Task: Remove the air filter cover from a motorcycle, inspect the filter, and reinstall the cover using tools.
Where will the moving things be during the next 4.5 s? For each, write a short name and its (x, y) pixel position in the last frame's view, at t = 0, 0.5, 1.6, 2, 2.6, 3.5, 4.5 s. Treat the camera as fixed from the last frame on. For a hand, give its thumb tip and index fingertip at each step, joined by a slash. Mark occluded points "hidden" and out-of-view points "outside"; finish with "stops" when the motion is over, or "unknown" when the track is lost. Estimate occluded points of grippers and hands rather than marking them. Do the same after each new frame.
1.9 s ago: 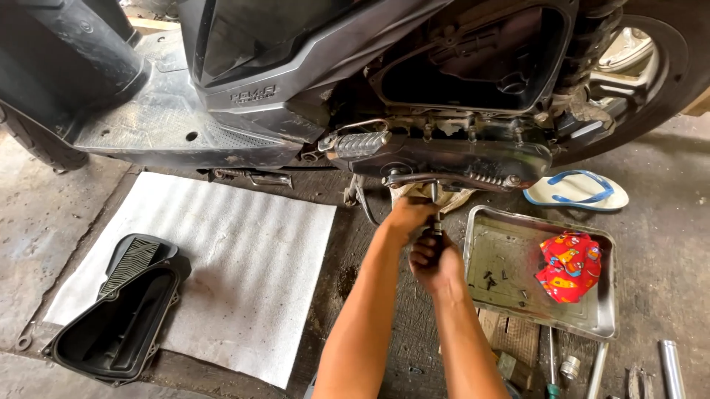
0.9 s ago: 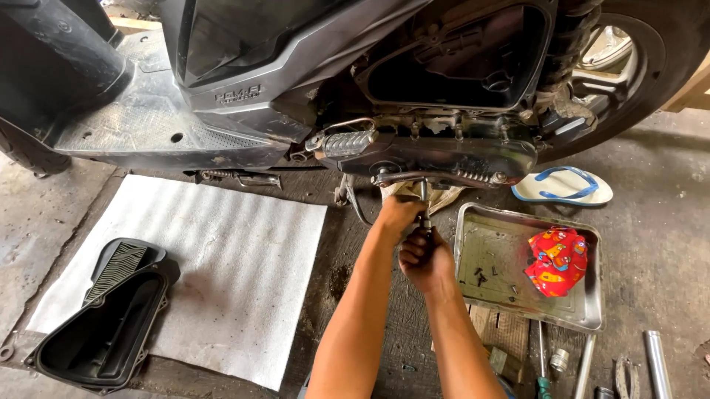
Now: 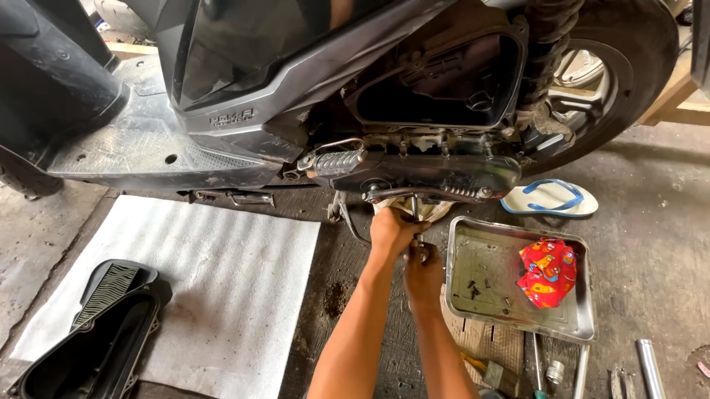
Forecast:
left hand: (426, 228)/(414, 223) (421, 230)/(414, 226) (420, 224)/(412, 222) (415, 225)/(411, 224) (424, 230)/(425, 232) (422, 224)/(429, 221) (409, 208)/(408, 200)
right hand: (411, 243)/(409, 252) (422, 235)/(406, 246) (412, 240)/(402, 249) (424, 238)/(416, 243) (420, 248)/(405, 265) (410, 250)/(431, 249) (409, 247)/(403, 267)

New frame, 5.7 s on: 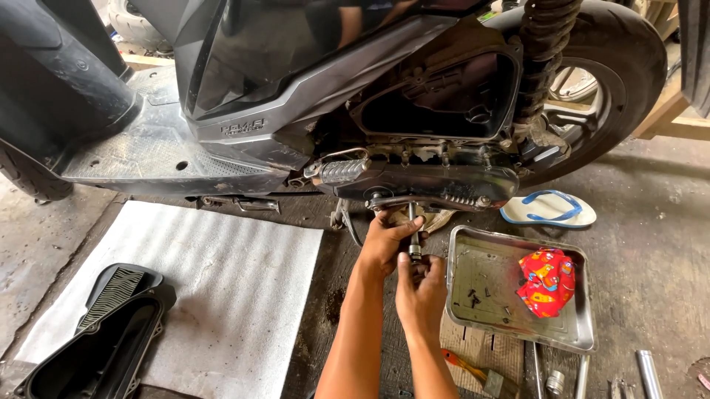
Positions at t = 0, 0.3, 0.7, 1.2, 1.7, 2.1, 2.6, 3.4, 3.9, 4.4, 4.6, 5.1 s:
right hand: (410, 256)/(411, 267) (415, 253)/(414, 276) (400, 257)/(394, 287) (429, 250)/(405, 262) (408, 258)/(412, 265) (424, 253)/(403, 265) (420, 254)/(416, 267) (428, 250)/(402, 268) (409, 256)/(404, 270) (400, 259)/(409, 270) (409, 256)/(435, 256) (412, 252)/(416, 263)

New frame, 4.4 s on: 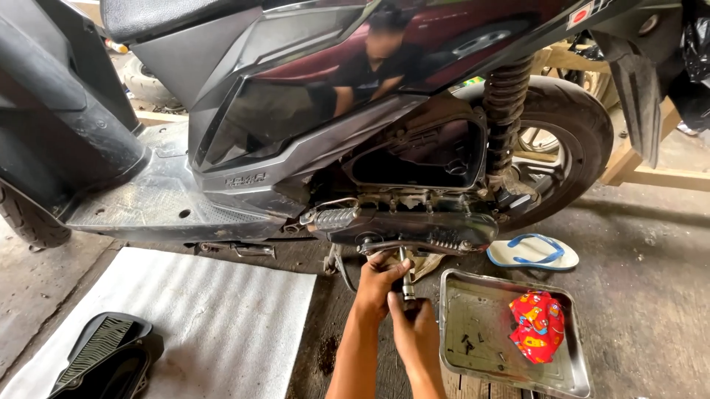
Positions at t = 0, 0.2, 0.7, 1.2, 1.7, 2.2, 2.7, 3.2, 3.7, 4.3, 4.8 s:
metal socket wrench: (407, 286) (410, 285) (405, 282) (404, 280) (397, 284) (392, 300) (390, 304) (409, 301) (382, 306) (338, 268) (327, 253)
left hand: (408, 265)/(404, 252) (413, 262)/(407, 256) (401, 259)/(399, 257) (397, 269)/(408, 268) (388, 269)/(392, 274) (343, 246)/(347, 250) (346, 251)/(346, 245) (363, 251)/(369, 243) (325, 233)/(321, 220) (310, 219)/(311, 218) (324, 223)/(326, 219)
right hand: (391, 298)/(401, 310) (400, 295)/(426, 295) (403, 291)/(407, 302) (403, 289)/(393, 299) (400, 295)/(384, 308) (395, 308)/(380, 323) (394, 310)/(379, 327) (412, 304)/(396, 319) (388, 315)/(381, 329) (343, 280)/(336, 300) (326, 255)/(317, 282)

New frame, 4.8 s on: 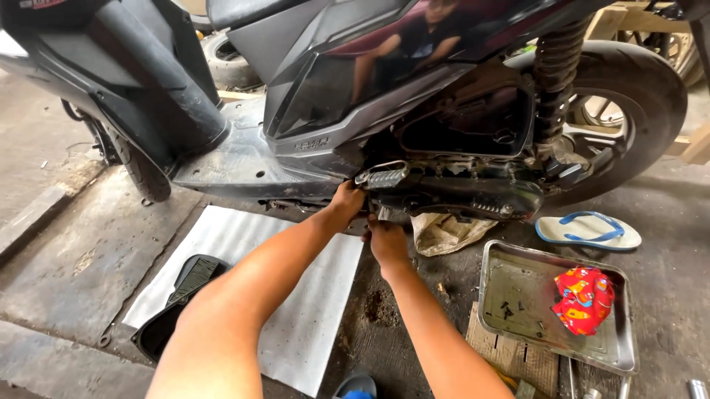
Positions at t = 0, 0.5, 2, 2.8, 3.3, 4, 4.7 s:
metal socket wrench: (372, 216) (367, 212) (354, 217) (357, 214) (355, 213) (360, 213) (354, 212)
left hand: (370, 189)/(372, 186) (371, 191)/(368, 191) (359, 192)/(360, 193) (359, 192)/(362, 191) (347, 193)/(356, 197) (361, 188)/(363, 188) (354, 188)/(360, 196)
right hand: (371, 217)/(361, 241) (359, 216)/(369, 224) (347, 222)/(351, 229) (358, 215)/(354, 228) (364, 212)/(343, 222) (343, 214)/(351, 227) (358, 216)/(351, 222)

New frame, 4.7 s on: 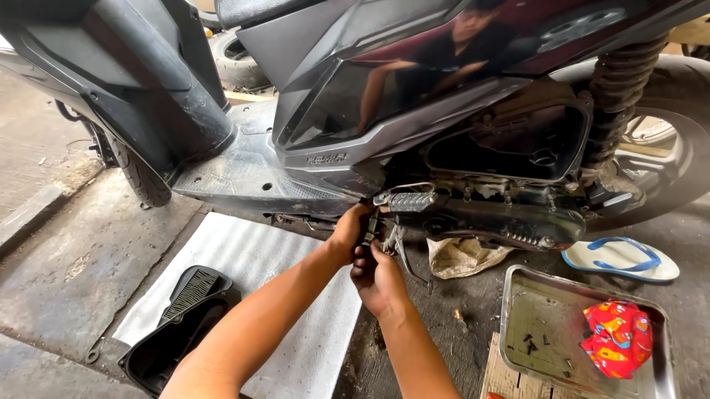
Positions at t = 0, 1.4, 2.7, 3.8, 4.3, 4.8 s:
left hand: (370, 209)/(376, 217) (373, 218)/(374, 222) (383, 229)/(377, 227) (378, 222)/(374, 226) stops

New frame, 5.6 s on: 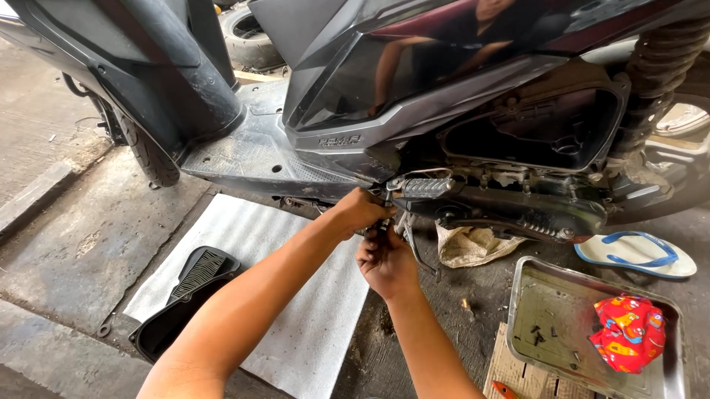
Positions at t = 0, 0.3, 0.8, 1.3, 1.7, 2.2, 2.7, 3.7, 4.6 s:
metal socket wrench: (384, 222) (385, 230) (411, 314) (432, 367) (446, 375) hidden hidden (431, 361) (431, 361)
black plastic air filter cover: (169, 326) (169, 326) (169, 326) (169, 326) (167, 348) (216, 336) (251, 354) (251, 354) hidden
pleated air filter element: (202, 270) (202, 270) (202, 270) (202, 270) (202, 270) (202, 270) (202, 270) (235, 264) (481, 304)
left hand: (400, 213)/(389, 212) (400, 215)/(381, 214) (369, 297)/(366, 291) (377, 367)/(382, 359) (268, 292)/(266, 285) (236, 303)/(236, 309) (268, 298)/(265, 296) (203, 304)/(203, 299) (399, 279)/(405, 272)
right hand: (394, 225)/(380, 226) (394, 225)/(383, 230) (399, 333)/(407, 331) (432, 387)/(440, 377) (434, 357)/(449, 352) (420, 348)/(430, 344) (427, 339)/(433, 336) (386, 323)/(389, 313) (555, 312)/(548, 314)

